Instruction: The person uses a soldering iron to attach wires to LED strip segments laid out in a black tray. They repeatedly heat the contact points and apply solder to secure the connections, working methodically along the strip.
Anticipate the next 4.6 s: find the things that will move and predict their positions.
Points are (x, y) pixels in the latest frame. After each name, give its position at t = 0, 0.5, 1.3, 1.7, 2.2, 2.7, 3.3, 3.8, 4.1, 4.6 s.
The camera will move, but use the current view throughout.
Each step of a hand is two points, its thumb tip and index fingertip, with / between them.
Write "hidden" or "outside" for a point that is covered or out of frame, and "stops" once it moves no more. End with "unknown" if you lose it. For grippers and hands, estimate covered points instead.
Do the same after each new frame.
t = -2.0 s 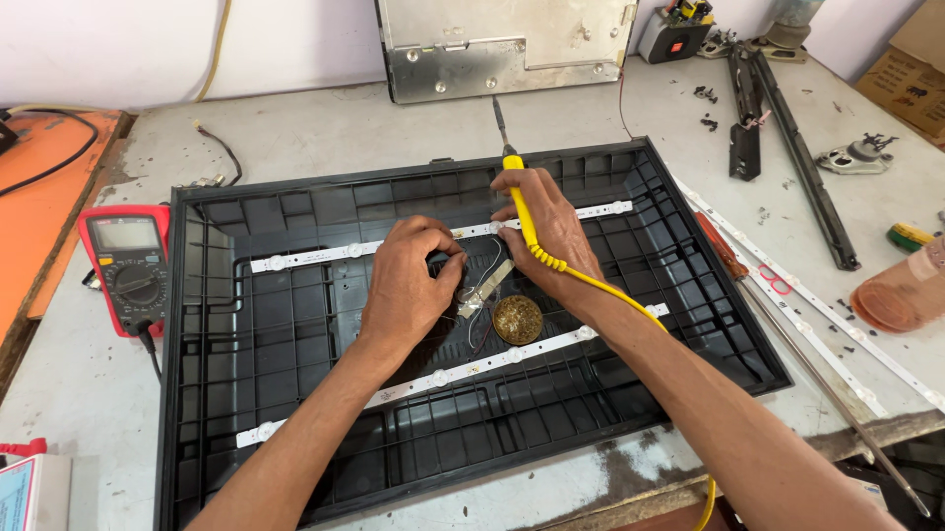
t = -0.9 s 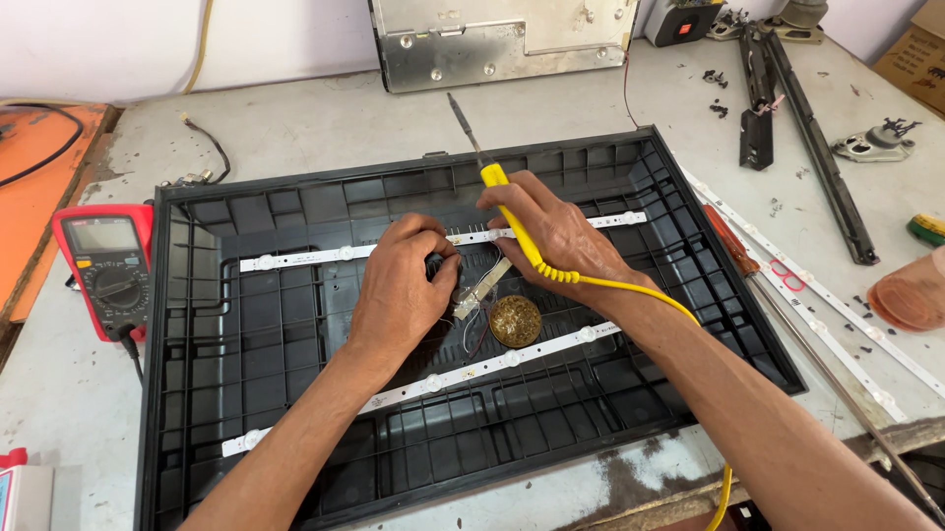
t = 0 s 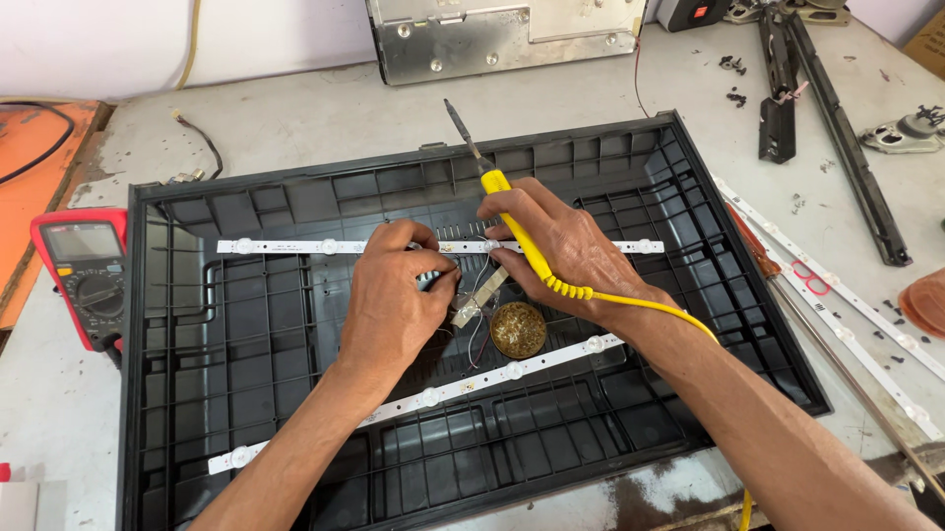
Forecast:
yellow soldering iron: (508, 214) (516, 208) (602, 183) (601, 197) (602, 214) (606, 218) (613, 236) (607, 243) (599, 242) (594, 243)
left hand: (452, 278)/(454, 268) (450, 277)/(451, 270) (456, 286)/(451, 277) (456, 273)/(448, 267) (448, 277)/(446, 265) (441, 284)/(440, 282) stops
right hand: (495, 252)/(491, 212) (495, 246)/(495, 202) (546, 212)/(575, 168) (548, 221)/(571, 190) (585, 200)/(577, 184) (589, 201)/(579, 187) (612, 224)/(582, 220) (603, 229)/(573, 232) (592, 229)/(562, 234) (582, 229)/(556, 234)

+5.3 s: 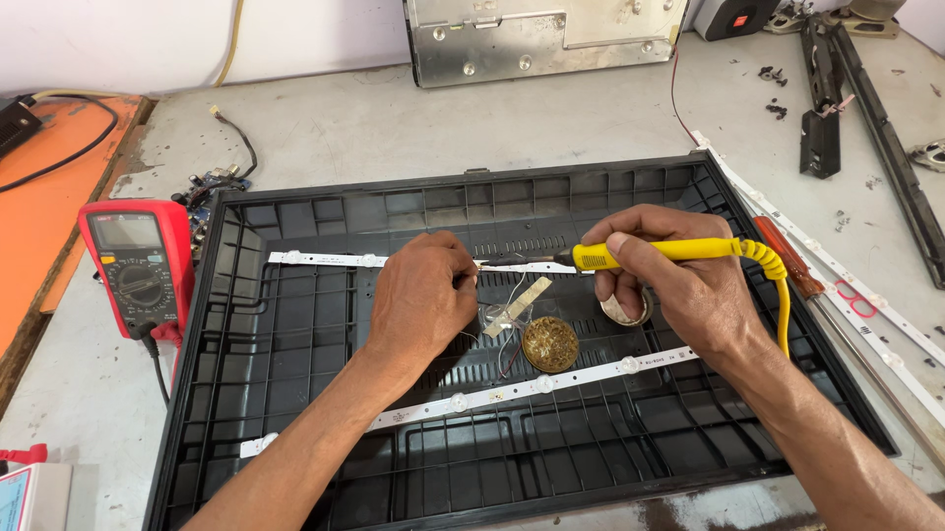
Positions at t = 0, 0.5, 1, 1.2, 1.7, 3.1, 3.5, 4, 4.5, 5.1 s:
yellow soldering iron: (629, 254) (627, 255) (624, 254) (627, 251) (627, 252) (634, 251) (630, 255) (641, 240) (549, 236) (530, 241)
right hand: (615, 239)/(590, 245) (614, 239)/(587, 246) (610, 237)/(585, 247) (613, 234)/(589, 244) (612, 237)/(588, 246) (623, 231)/(596, 241) (619, 236)/(593, 247) (630, 219)/(605, 223) (529, 270)/(530, 238) (509, 287)/(507, 240)

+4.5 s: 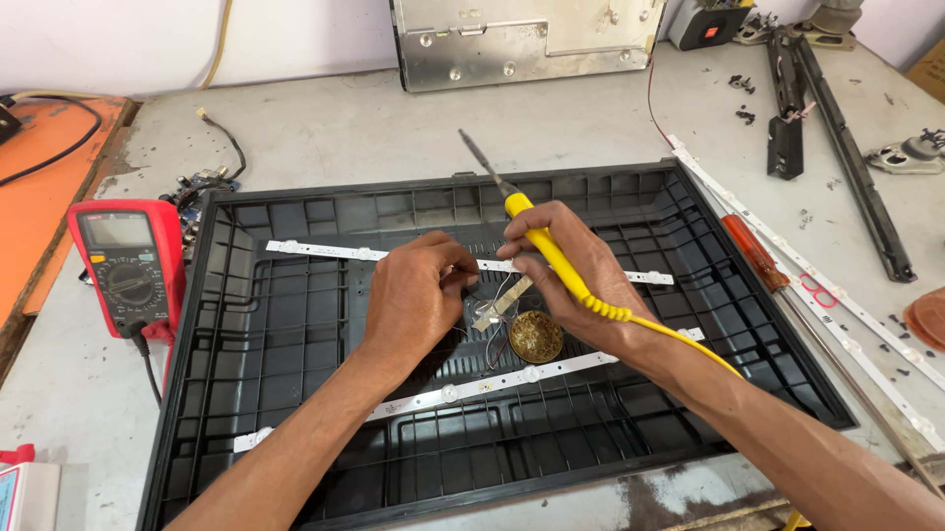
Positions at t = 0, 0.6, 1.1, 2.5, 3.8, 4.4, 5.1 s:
yellow soldering iron: (536, 232) (518, 236) (519, 235) (712, 279) (681, 295) (688, 292) (675, 276)
left hand: (466, 278)/(470, 272) (469, 280)/(474, 278) (469, 279)/(476, 279) (474, 278)/(472, 277) (480, 281)/(485, 279) stops
right hand: (517, 264)/(517, 234) (498, 282)/(496, 235) (495, 281)/(500, 235) (731, 239)/(672, 262) (678, 263)/(638, 292) (692, 255)/(649, 284) (680, 241)/(636, 267)

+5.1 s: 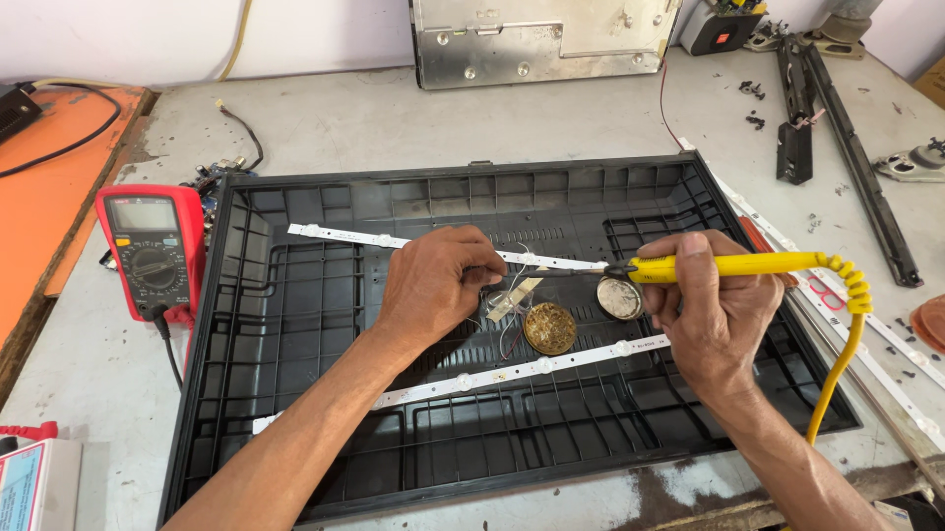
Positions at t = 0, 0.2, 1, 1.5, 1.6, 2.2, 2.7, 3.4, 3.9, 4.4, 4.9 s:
yellow soldering iron: (687, 267) (685, 266) (682, 266) (685, 264) (698, 257) (709, 247) (676, 283) (662, 295) stops
thin white wire: (505, 274) (505, 275) (504, 275) (504, 274) (504, 274) (499, 259) (490, 256) stops
left hand: (495, 273)/(502, 273) (497, 273)/(501, 274) (496, 274)/(501, 274) (497, 274)/(500, 273) (496, 275)/(500, 273) (491, 261)/(494, 257) (481, 253)/(487, 253) stops
right hand: (693, 233)/(648, 258) (691, 232)/(646, 257) (690, 231)/(645, 255) (696, 226)/(648, 253) (709, 220)/(656, 249) (715, 215)/(683, 232) (644, 278)/(650, 266) (628, 297)/(633, 291) stops

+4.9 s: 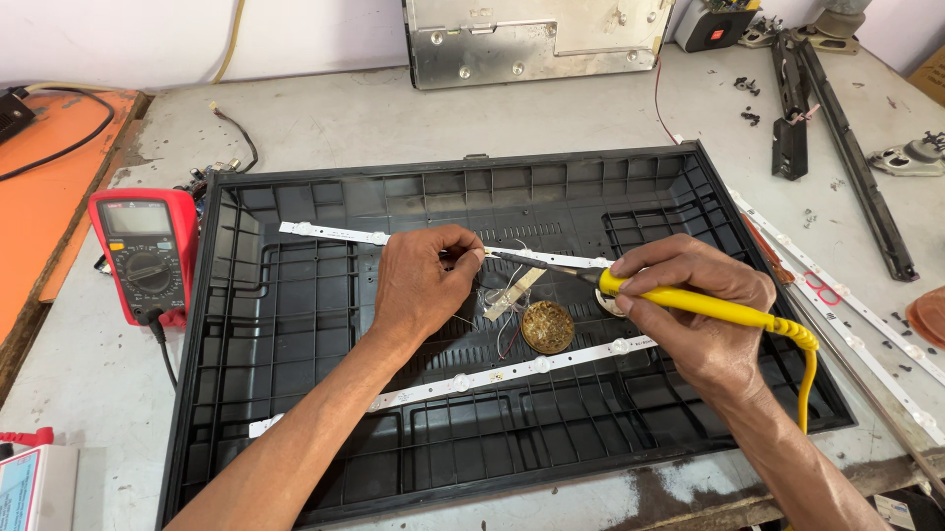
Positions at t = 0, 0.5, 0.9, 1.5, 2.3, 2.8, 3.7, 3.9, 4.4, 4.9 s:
yellow soldering iron: (656, 294) (652, 295) (652, 297) (653, 297) (664, 288) (664, 289) (653, 280) (647, 278) (637, 277) (631, 274)
right hand: (623, 296)/(626, 292) (618, 298)/(622, 292) (618, 300)/(622, 295) (617, 299)/(623, 295) (632, 288)/(636, 282) (632, 288)/(637, 282) (621, 273)/(626, 264) (614, 272)/(620, 262) (603, 269)/(605, 261) (598, 268)/(598, 261)

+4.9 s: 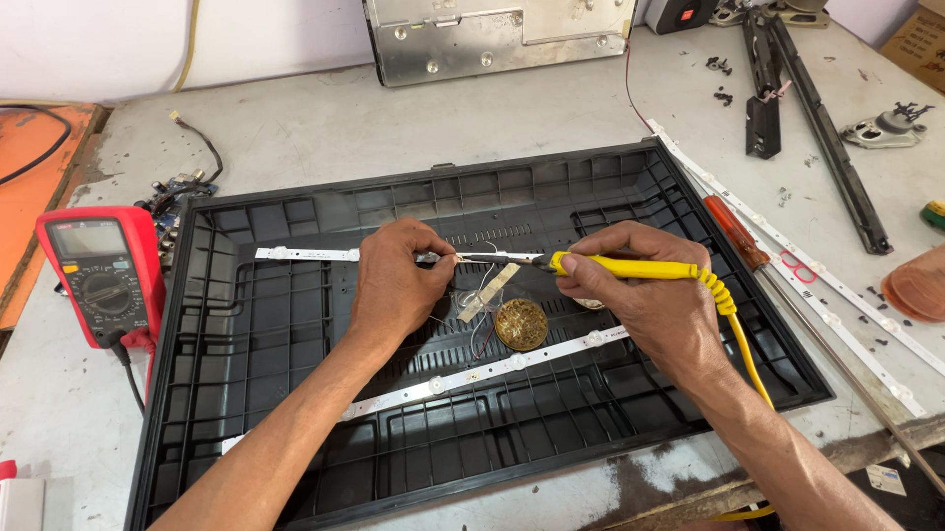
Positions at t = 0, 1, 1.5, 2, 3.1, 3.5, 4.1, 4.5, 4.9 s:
yellow soldering iron: (601, 265) (605, 262) (618, 255) (634, 246) (651, 246) (646, 249) (636, 262) stops
thin white wire: (455, 261) (455, 262) (455, 262) (455, 264) (468, 275) (460, 271) (455, 276) stops
left hand: (451, 260)/(449, 263) (450, 261)/(449, 266) (451, 261)/(448, 267) (451, 262)/(448, 263) (465, 253)/(466, 254) (455, 245)/(457, 244) (460, 252)/(461, 247) stops
right hand: (568, 261)/(569, 253) (571, 255)/(573, 249) (585, 248)/(587, 238) (601, 234)/(605, 229) (622, 225)/(620, 222) (615, 232)/(614, 228) (613, 245)/(609, 241) stops

